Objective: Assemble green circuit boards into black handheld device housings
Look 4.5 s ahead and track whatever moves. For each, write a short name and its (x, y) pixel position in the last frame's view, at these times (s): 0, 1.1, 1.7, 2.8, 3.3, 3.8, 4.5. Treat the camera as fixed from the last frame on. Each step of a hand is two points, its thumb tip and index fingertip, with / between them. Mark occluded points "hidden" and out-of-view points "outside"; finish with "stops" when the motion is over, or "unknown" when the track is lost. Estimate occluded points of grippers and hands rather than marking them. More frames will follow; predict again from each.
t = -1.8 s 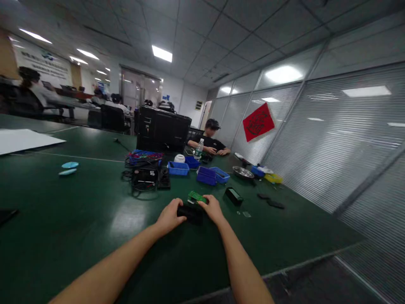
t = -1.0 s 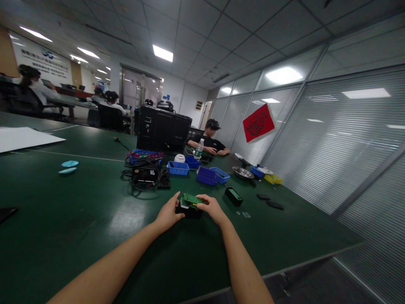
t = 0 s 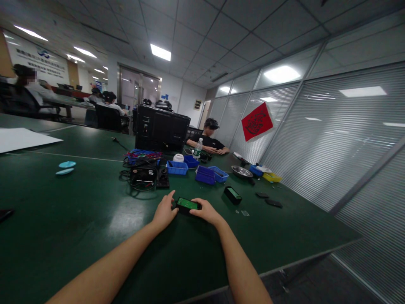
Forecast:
black handheld device housing: (187, 207) (197, 198) (187, 199) (180, 199) (158, 197) (152, 196) (130, 200)
left hand: (176, 209)/(175, 191) (176, 207)/(174, 193) (162, 206)/(160, 196) (154, 201)/(152, 192) (154, 199)/(155, 195) (155, 203)/(149, 190) (133, 205)/(126, 194)
right hand: (191, 213)/(190, 202) (199, 203)/(202, 192) (184, 205)/(187, 196) (180, 205)/(187, 193) (154, 203)/(164, 192) (162, 207)/(157, 197) (176, 203)/(170, 203)

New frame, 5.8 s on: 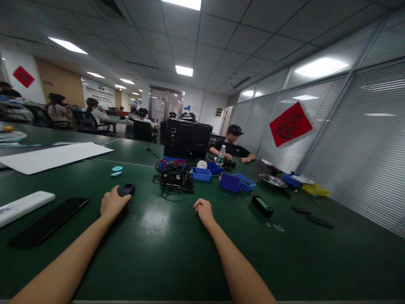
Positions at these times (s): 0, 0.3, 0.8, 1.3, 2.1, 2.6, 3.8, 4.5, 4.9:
black handheld device housing: (127, 193) (140, 196) (162, 201) (184, 204) (210, 200) (217, 203) (241, 195) (214, 208) (214, 207)
left hand: (130, 193)/(117, 187) (144, 198)/(133, 189) (166, 205)/(158, 197) (190, 209)/(181, 201) (188, 210)/(188, 202) (187, 208)/(186, 200) (188, 211)/(188, 204) stops
right hand: (200, 208)/(195, 208) (201, 208)/(195, 208) (200, 208)/(194, 208) (201, 203)/(195, 202) (208, 201)/(212, 200) (217, 207)/(224, 197) (239, 199)/(247, 194) (219, 204)/(219, 208) (220, 207)/(219, 204)

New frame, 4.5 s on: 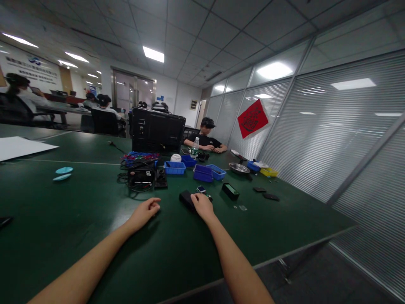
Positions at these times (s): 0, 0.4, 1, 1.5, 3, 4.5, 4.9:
black handheld device housing: (187, 200) (187, 198) (189, 203) (189, 203) (189, 203) (179, 215) (179, 215)
green circuit board with small screen: (203, 193) (203, 193) (201, 192) (204, 192) (198, 194) (179, 202) (179, 204)
left hand: (161, 207)/(161, 202) (161, 207)/(162, 202) (161, 207)/(162, 203) (161, 207)/(162, 203) (161, 208)/(162, 204) (169, 221)/(170, 207) (169, 220)/(170, 207)
right hand: (192, 195)/(192, 198) (193, 198)/(193, 195) (203, 192)/(204, 193) (206, 194)/(209, 192) (202, 197)/(202, 191) (187, 209)/(184, 199) (184, 211)/(183, 201)

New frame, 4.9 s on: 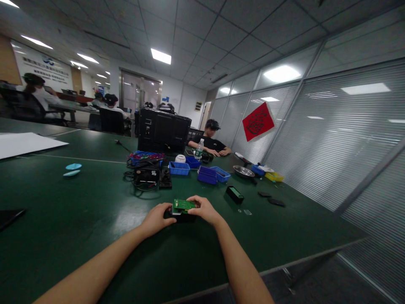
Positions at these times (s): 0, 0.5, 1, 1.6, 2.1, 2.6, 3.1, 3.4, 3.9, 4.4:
black handheld device housing: (183, 216) (182, 214) (191, 202) (189, 201) (180, 205) (187, 200) (185, 203) (180, 208) (168, 206) (164, 204)
green circuit board with small screen: (184, 205) (182, 210) (192, 199) (189, 199) hidden hidden hidden hidden hidden hidden
left hand: (173, 221)/(174, 208) (173, 220)/(174, 206) (169, 213)/(170, 202) (169, 213)/(171, 204) (169, 213)/(171, 203) (169, 212)/(171, 203) (169, 212)/(170, 203) (170, 209)/(169, 199) (170, 213)/(166, 194) (164, 212)/(159, 194)
right hand: (189, 213)/(187, 202) (188, 214)/(185, 202) (190, 203)/(195, 201) (189, 202)/(192, 200) (183, 212)/(186, 196) (191, 207)/(191, 197) (193, 197)/(192, 197) (183, 202)/(181, 199) (186, 199)/(184, 200) (197, 195)/(194, 197)

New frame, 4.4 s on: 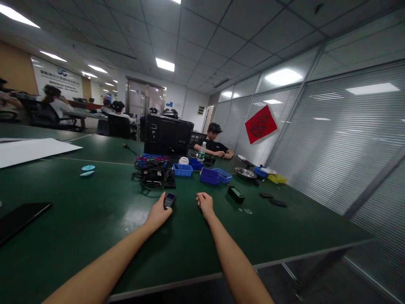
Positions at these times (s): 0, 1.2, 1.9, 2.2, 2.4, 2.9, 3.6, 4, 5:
black handheld device housing: (169, 202) (135, 192) (135, 193) (134, 191) (123, 192) (83, 191) (90, 188) (98, 190) (174, 202)
left hand: (169, 208)/(165, 192) (137, 196)/(126, 185) (139, 195)/(125, 184) (137, 194)/(123, 184) (126, 195)/(110, 187) (93, 190)/(67, 185) (97, 188)/(74, 183) (102, 192)/(90, 188) (174, 214)/(171, 195)

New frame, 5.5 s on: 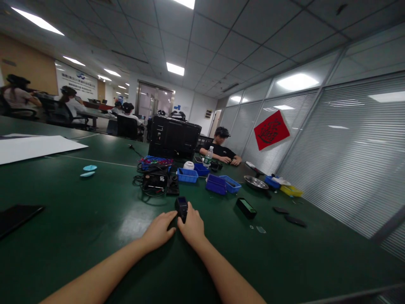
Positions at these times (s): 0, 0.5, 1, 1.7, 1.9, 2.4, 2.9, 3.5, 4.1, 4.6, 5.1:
black handheld device housing: (182, 209) (207, 203) (211, 200) (194, 208) (194, 209) (193, 212) (191, 219) stops
green circuit board with small screen: hidden hidden hidden (209, 202) (209, 202) (209, 202) (209, 200) (211, 201) (214, 204) stops
left hand: (173, 229)/(178, 213) (173, 229)/(178, 215) (173, 230)/(179, 217) (172, 230)/(178, 219) (173, 230)/(179, 218) (176, 224)/(177, 206) (185, 225)/(186, 202) (183, 226)/(188, 209) stops
right hand: (180, 218)/(188, 202) (206, 209)/(212, 204) (209, 205)/(216, 206) (200, 207)/(199, 211) (198, 209)/(202, 208) (200, 208)/(200, 219) (208, 203)/(205, 208) (213, 204)/(213, 203) (216, 205)/(219, 204) (216, 204)/(223, 203) (219, 207)/(224, 204)

